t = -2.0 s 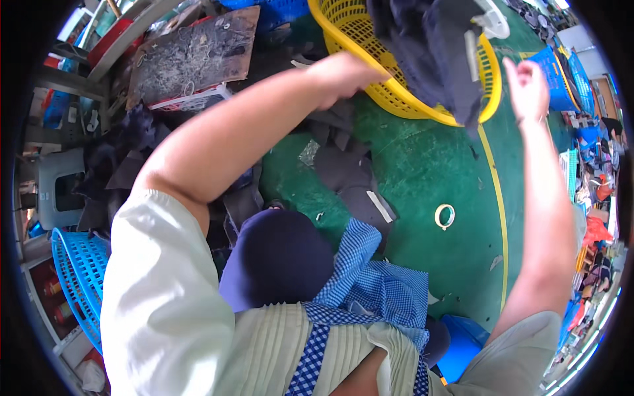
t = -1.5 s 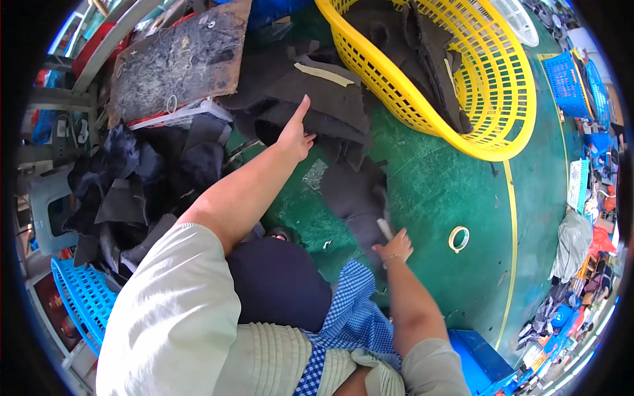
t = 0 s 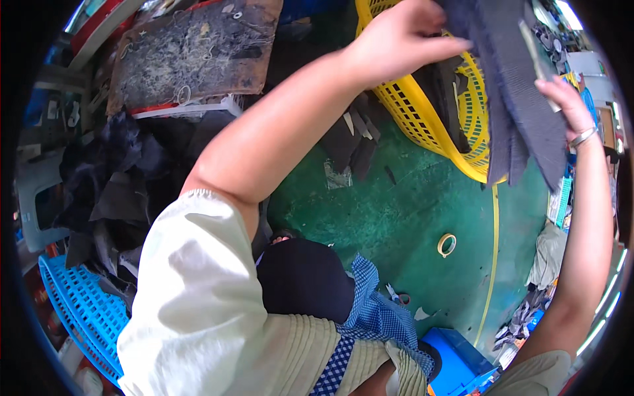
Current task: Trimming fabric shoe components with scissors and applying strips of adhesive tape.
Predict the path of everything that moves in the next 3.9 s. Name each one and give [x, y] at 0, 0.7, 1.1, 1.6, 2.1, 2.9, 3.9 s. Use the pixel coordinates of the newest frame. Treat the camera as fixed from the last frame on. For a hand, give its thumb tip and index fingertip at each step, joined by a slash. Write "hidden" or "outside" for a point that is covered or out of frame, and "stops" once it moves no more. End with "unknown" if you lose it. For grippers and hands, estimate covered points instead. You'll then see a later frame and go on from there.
yellow plastic basket: [431, 109] [452, 91] [449, 91] [459, 83] [451, 120] stops
red and black scissors: [397, 297] [397, 297] [397, 297] [397, 297] [393, 297] [388, 296] [422, 285]
taped stack of dark fabric pieces: [515, 89] [456, 99] [456, 99] [456, 99] hidden hidden hidden
taped stack of dark fabric pieces: [349, 134] [333, 86] [326, 68] [356, 137] [485, 86] [439, 82] [439, 82]
left hand: [458, 49]/[444, 31] [333, 88]/[317, 104] [331, 67]/[319, 72] [306, 126]/[336, 120] [509, 26]/[498, 29] [372, 200]/[378, 197] [235, 268]/[226, 267]
right hand: [541, 77]/[540, 78] [428, 160]/[442, 138] [432, 154]/[438, 138] [430, 145]/[440, 132] [397, 269]/[409, 256] [386, 308]/[391, 301] [422, 287]/[428, 287]

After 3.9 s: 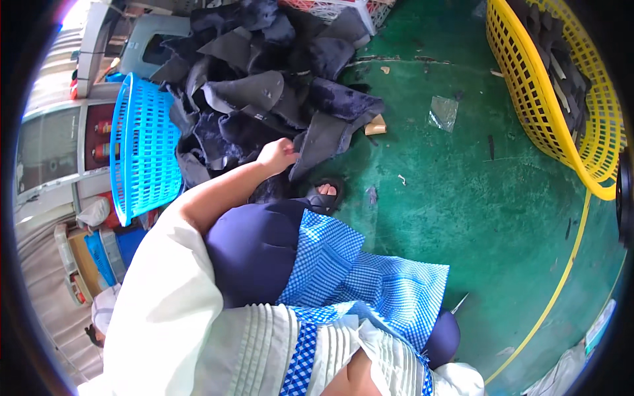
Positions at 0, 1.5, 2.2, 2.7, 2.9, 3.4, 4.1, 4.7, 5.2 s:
red and black scissors: [459, 305] [544, 324] [474, 285] [452, 268] [455, 253] [524, 286] [460, 283] [462, 275] [525, 284]
grey fur-lined boot lining piece: [325, 137] [543, 265] [480, 248] stops
grey fur-lined boot lining piece: [345, 101] [491, 237] [432, 221] [426, 228] [429, 228] [499, 238] [507, 271] [507, 271] hidden
grey fur-lined boot lining piece: hidden [450, 186] [421, 193] [417, 188] [418, 189] [441, 204] [469, 221] [476, 237] [522, 258]
left hand: [297, 155]/[290, 151] [397, 221]/[437, 180] [402, 207]/[417, 198] [389, 205]/[407, 197] [386, 209]/[407, 200] [393, 198]/[426, 166] [417, 209]/[421, 203] [417, 240]/[420, 231] [394, 177]/[395, 160]
right hand: [457, 309]/[461, 314] [558, 302]/[551, 304] [461, 274]/[454, 276] [447, 260]/[432, 277] [446, 245]/[436, 264] [501, 250]/[514, 250] [454, 281]/[438, 289] [461, 255]/[442, 248] [529, 255]/[550, 245]

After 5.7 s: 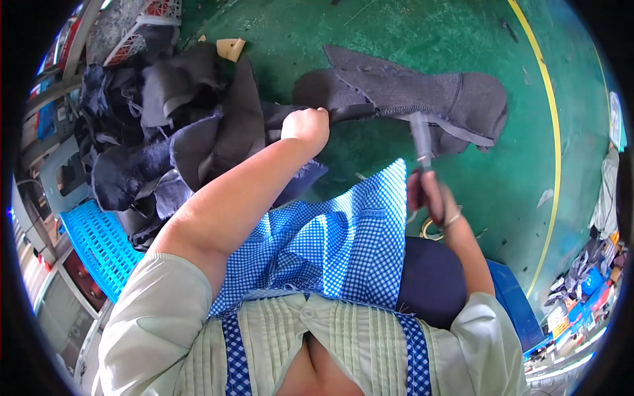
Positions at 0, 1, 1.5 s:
red and black scissors: [426, 168] [439, 96] [567, 49]
grey fur-lined boot lining piece: [327, 97] [366, 82] outside
left hand: [317, 124]/[315, 123] [265, 148]/[266, 122] [65, 185]/[49, 161]
right hand: [424, 170]/[410, 188] [408, 109]/[412, 92] [541, 16]/[534, 19]

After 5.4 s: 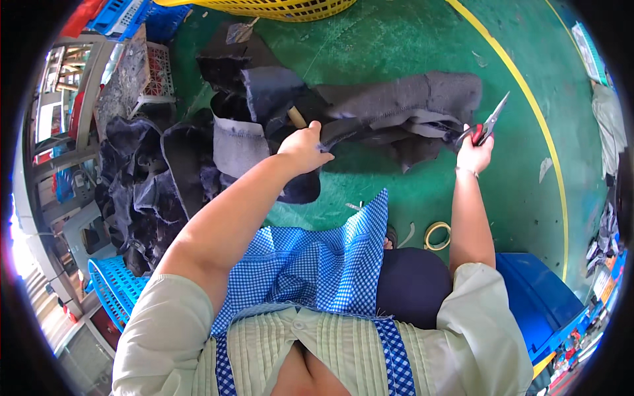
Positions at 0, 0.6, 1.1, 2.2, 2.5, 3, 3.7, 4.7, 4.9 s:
red and black scissors: [484, 129] [383, 160] [475, 85] [383, 165] [342, 148] [355, 122] [541, 30] [404, 158] [389, 151]
grey fur-lined boot lining piece: [277, 97] [316, 122] [398, 49] [389, 91] [389, 91] [389, 91] [389, 91] hidden hidden
grey fur-lined boot lining piece: [240, 147] [240, 147] [224, 82] [265, 155] [238, 147] [222, 92] [358, 24] [396, 82] [396, 82]
left hand: [331, 160]/[316, 136] [326, 171]/[316, 158] [250, 157]/[239, 122] [335, 164]/[328, 152] [299, 157]/[298, 142] [285, 141]/[301, 124] [328, 87]/[315, 36] [321, 153]/[323, 131] [321, 158]/[324, 137]
right hand: [464, 125]/[476, 130] [377, 160]/[374, 183] [421, 82]/[439, 87] [372, 175]/[393, 185] [339, 173]/[348, 149] [311, 183]/[335, 129] unknown

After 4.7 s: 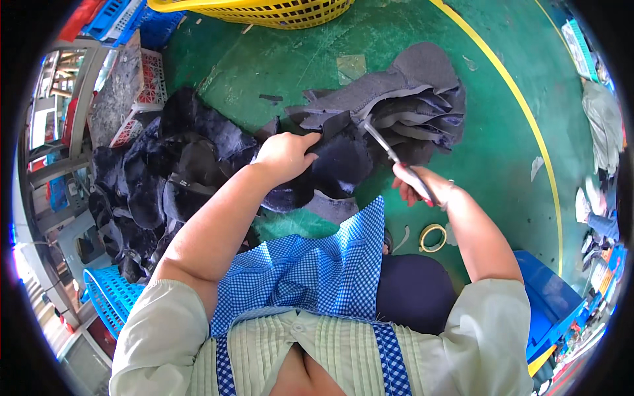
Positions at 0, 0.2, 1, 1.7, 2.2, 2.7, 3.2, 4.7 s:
red and black scissors: [396, 161] [381, 155] [503, 86] [387, 153] [379, 132] [448, 21] [435, 153] [492, 77]
grey fur-lined boot lining piece: [339, 160] [339, 165] [408, 59] [378, 88] [378, 88] hidden hidden hidden
grey fur-lined boot lining piece: hidden hidden [304, 201] [319, 172] [313, 181] [333, 77] [388, 85] hidden
grey fur-lined boot lining piece: hidden hidden hidden hidden hidden hidden [339, 168] [412, 73]
left hand: [315, 159]/[315, 138] [315, 165]/[317, 143] [304, 179]/[302, 148] [308, 135]/[326, 127] [310, 141]/[324, 131] [311, 146]/[337, 136] [308, 156]/[312, 137] [316, 170]/[304, 140]
right hand: [399, 158]/[399, 185] [377, 152]/[384, 181] [473, 70]/[479, 81] [378, 154]/[391, 174] [360, 162]/[381, 144] [408, 2]/[424, 5] [425, 145]/[424, 159] [472, 72]/[484, 70]

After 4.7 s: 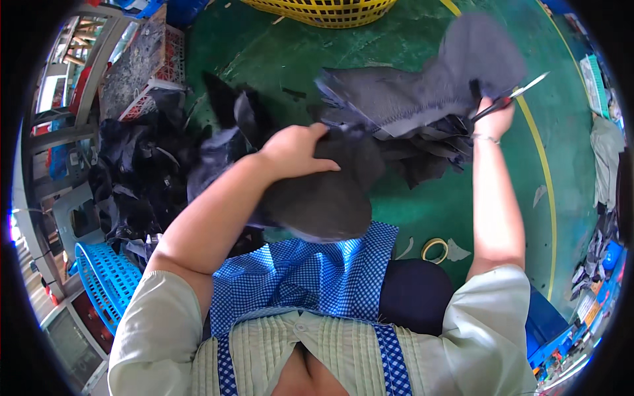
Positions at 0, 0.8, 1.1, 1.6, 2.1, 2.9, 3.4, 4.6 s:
red and black scissors: [505, 100] [386, 174] [368, 146] [361, 144] [187, 176] [405, 40] [545, 87] hidden
grey fur-lined boot lining piece: [431, 87] [401, 100] stops
grey fur-lined boot lining piece: [322, 193] [310, 193] [322, 210] [303, 156] [249, 254] [86, 108] [40, 143] hidden
grey fur-lined boot lining piece: hidden hidden hidden hidden hidden [283, 124] [402, 116] [470, 11]
left hand: [330, 171]/[319, 140] [319, 192]/[315, 171] [311, 196]/[305, 197] [217, 137]/[220, 146] [279, 149]/[277, 151] [85, 115]/[95, 103] [29, 193]/[28, 183] [281, 113]/[268, 84]
right hand: [487, 92]/[498, 92] [371, 191]/[387, 189] [337, 175]/[336, 158] [341, 180]/[333, 155] [192, 216]/[203, 190] [356, 68]/[394, 42] [511, 88]/[528, 89] unknown

